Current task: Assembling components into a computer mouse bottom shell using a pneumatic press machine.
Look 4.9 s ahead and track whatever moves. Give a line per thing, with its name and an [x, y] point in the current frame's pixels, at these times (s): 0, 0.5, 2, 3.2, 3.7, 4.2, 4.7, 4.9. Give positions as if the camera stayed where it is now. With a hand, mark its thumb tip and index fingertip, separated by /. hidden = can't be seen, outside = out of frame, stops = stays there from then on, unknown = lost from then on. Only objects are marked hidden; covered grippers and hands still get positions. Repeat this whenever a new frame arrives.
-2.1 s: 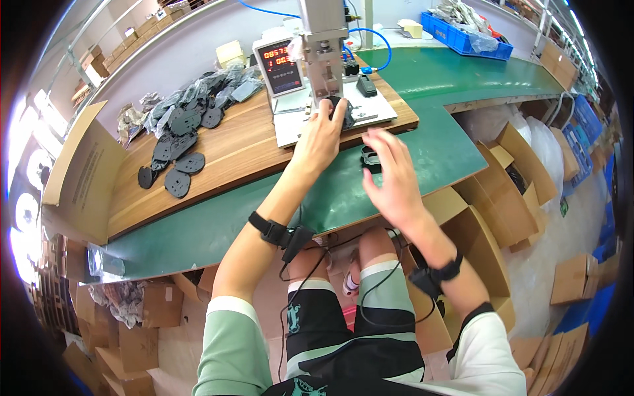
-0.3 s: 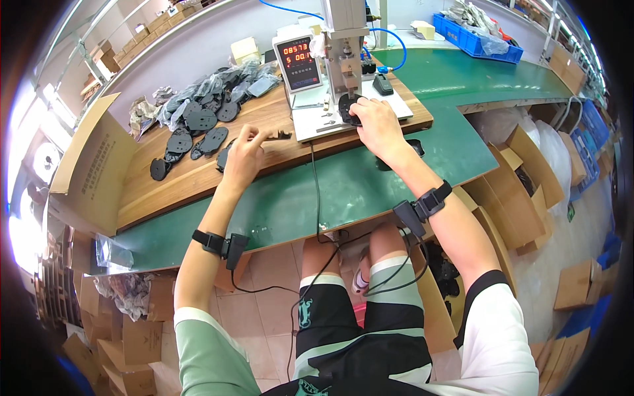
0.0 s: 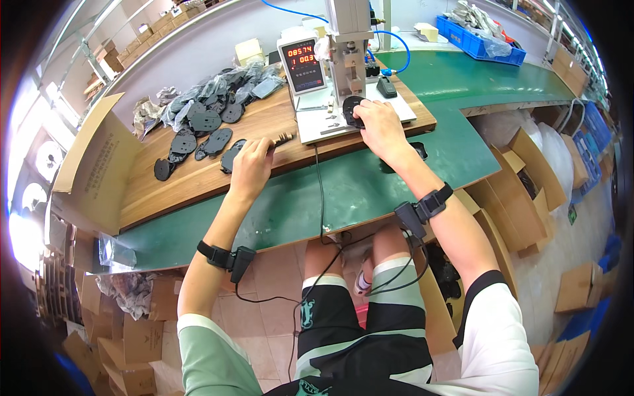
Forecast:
black plastic mouse bottom shell: [354, 111] [417, 208] [436, 253] hidden hidden hidden hidden hidden
black plastic mouse bottom shell: [277, 142] [358, 115] [365, 107] [345, 112] [341, 110] [338, 110] stops
black plastic mouse bottom shell: [232, 157] [232, 157] [232, 157] [232, 157] [256, 123] [254, 122] [258, 127] [252, 125]
left hand: [272, 152]/[269, 143] [342, 132]/[354, 115] [350, 124]/[358, 111] [244, 147]/[230, 143] [267, 119]/[259, 109] [267, 124]/[258, 117] [269, 129]/[266, 115] [265, 126]/[259, 114]
right hand: [365, 122]/[358, 118] [427, 221]/[425, 210] [438, 255]/[437, 248] [371, 129]/[364, 117] stops

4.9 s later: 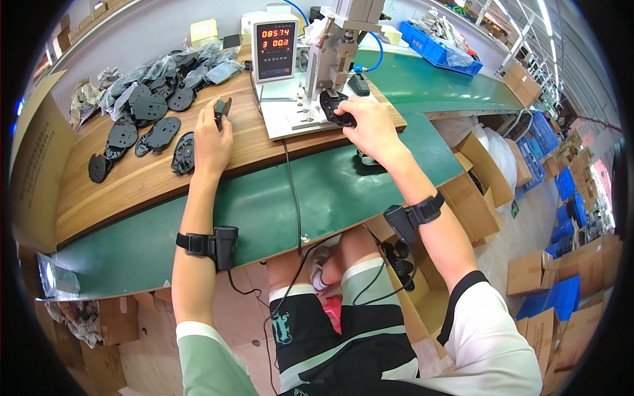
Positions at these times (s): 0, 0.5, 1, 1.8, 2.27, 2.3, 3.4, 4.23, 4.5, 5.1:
black plastic mouse bottom shell: [337, 108] [338, 108] [337, 108] [424, 252] [395, 258] [394, 258] hidden hidden hidden hidden
black plastic mouse bottom shell: [222, 112] [220, 108] [223, 106] [348, 106] [349, 102] [348, 102] [345, 104] [337, 109] stops
black plastic mouse bottom shell: [183, 152] [183, 152] [183, 152] [183, 152] [183, 152] [183, 152] [183, 152] [197, 136] [232, 129] [232, 116]
left hand: [223, 116]/[218, 101] [224, 116]/[223, 97] [227, 114]/[226, 91] [332, 133]/[353, 112] [329, 127]/[345, 106] [331, 126]/[346, 105] [324, 126]/[344, 100] [220, 141]/[209, 132] [251, 143]/[240, 126] [230, 120]/[230, 121]
right hand: [348, 125]/[341, 114] [351, 127]/[344, 113] [350, 126]/[343, 114] [430, 261]/[431, 252] [396, 270]/[396, 263] [395, 271]/[395, 264] [378, 198]/[381, 175] [349, 128]/[342, 112] stops

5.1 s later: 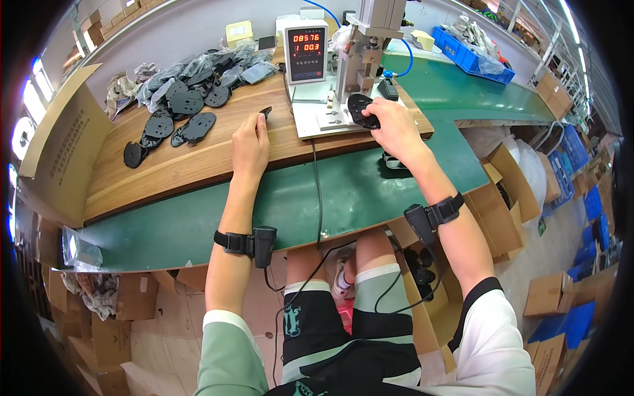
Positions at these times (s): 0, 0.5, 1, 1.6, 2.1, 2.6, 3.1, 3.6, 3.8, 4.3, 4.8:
black plastic mouse bottom shell: [364, 111] [404, 204] [429, 283] [416, 273] hidden hidden hidden hidden hidden hidden hidden
black plastic mouse bottom shell: [263, 115] [279, 104] [370, 105] [370, 107] [366, 110] [367, 111] [361, 112] [361, 112] [362, 111] [370, 102] [427, 259]
black plastic mouse bottom shell: [199, 126] [199, 126] [199, 126] [199, 126] [199, 126] [199, 126] [199, 126] [209, 113] [248, 111] [269, 112] [356, 117]
left hand: [262, 118]/[262, 119] [272, 122]/[276, 101] [358, 124]/[373, 110] [354, 130]/[373, 113] [354, 127]/[367, 112] [359, 126]/[369, 84] [282, 107]/[276, 76] [216, 124]/[204, 105] [252, 120]/[243, 89] [267, 121]/[266, 106] [341, 139]/[359, 121]
right hand: [376, 129]/[369, 116] [411, 218]/[409, 204] [433, 289]/[435, 281] [414, 284]/[416, 280] [407, 265]/[405, 258] [373, 140]/[374, 116] [372, 125]/[370, 113] [376, 125]/[373, 113] [376, 124]/[372, 114] [380, 111]/[380, 100] [431, 273]/[431, 262]

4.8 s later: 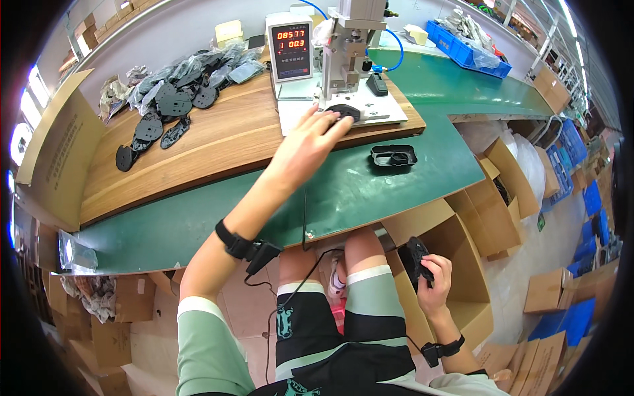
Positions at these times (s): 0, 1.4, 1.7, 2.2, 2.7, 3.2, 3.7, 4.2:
black plastic mouse bottom shell: [420, 259] [407, 263] [408, 262] hidden hidden hidden hidden hidden
black plastic mouse bottom shell: [342, 114] [350, 103] [349, 101] [349, 104] stops
black plastic mouse bottom shell: [174, 133] [174, 133] [174, 133] [174, 133] [174, 133] [174, 134] [213, 120] [214, 117]
left hand: [327, 137]/[346, 117] [352, 121]/[358, 110] [352, 122]/[358, 109] [345, 120]/[356, 107] [348, 127]/[347, 99] [208, 131]/[189, 117] [218, 122]/[214, 114] [210, 121]/[212, 112]
right hand: [425, 274]/[424, 262] [405, 269]/[404, 269] [407, 270]/[406, 268] [389, 222]/[387, 208] [358, 122]/[353, 105] [361, 124]/[353, 111] stops

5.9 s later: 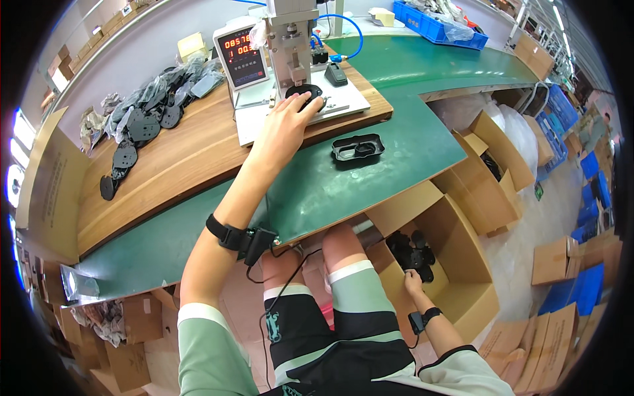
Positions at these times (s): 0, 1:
right hand: [406, 272]/[406, 270] [337, 188]/[335, 156]

